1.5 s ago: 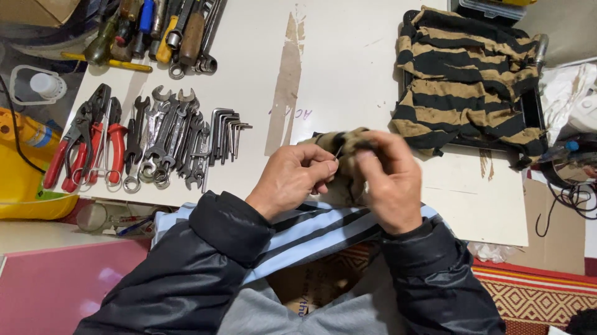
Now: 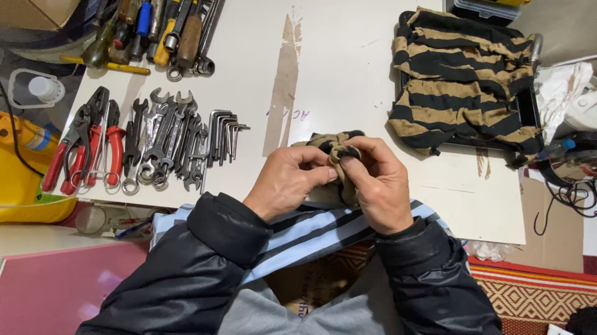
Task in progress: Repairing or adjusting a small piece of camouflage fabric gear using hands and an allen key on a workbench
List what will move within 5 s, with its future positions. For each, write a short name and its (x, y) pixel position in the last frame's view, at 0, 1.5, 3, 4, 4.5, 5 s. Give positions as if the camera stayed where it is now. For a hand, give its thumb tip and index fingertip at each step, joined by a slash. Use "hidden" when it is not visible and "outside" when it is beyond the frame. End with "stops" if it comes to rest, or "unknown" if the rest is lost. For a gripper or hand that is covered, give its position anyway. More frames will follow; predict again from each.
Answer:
crumpled tan and black camouflage cloth: (336, 160) (341, 164) (349, 162) (349, 174) (336, 174) (325, 174)
small allen key: hidden hidden (337, 161) (329, 150) (299, 140) (274, 131)
left hand: (333, 175)/(335, 168) (336, 180)/(336, 176) (331, 170)/(335, 165) (325, 164)/(328, 158) (329, 179)/(333, 175) (267, 143)/(273, 138)
right hand: (346, 158)/(349, 143) (354, 155)/(352, 142) (377, 146)/(373, 134) (369, 162)/(369, 149) (346, 169)/(349, 154) (355, 159)/(355, 149)

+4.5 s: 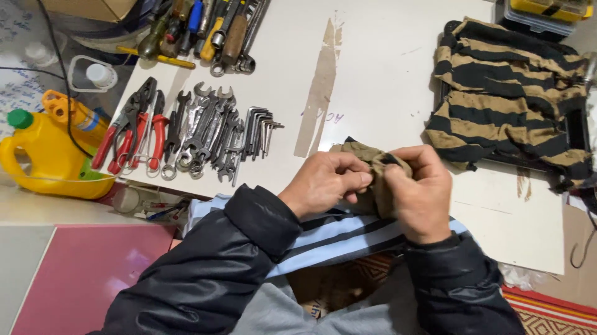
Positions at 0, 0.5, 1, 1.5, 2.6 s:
crumpled tan and black camouflage cloth: (375, 175) (363, 174) (355, 172) (353, 169) (348, 156)
small allen key: (340, 139) (314, 129) (282, 137) (254, 144) hidden
left hand: (367, 180)/(371, 176) (307, 141)/(313, 136) (250, 132)/(240, 133) (267, 126)/(250, 124) (316, 141)/(312, 139)
right hand: (386, 171)/(390, 156) (396, 162)/(396, 151) (372, 164)/(378, 150) (365, 161)/(365, 148) (385, 169)/(387, 149)

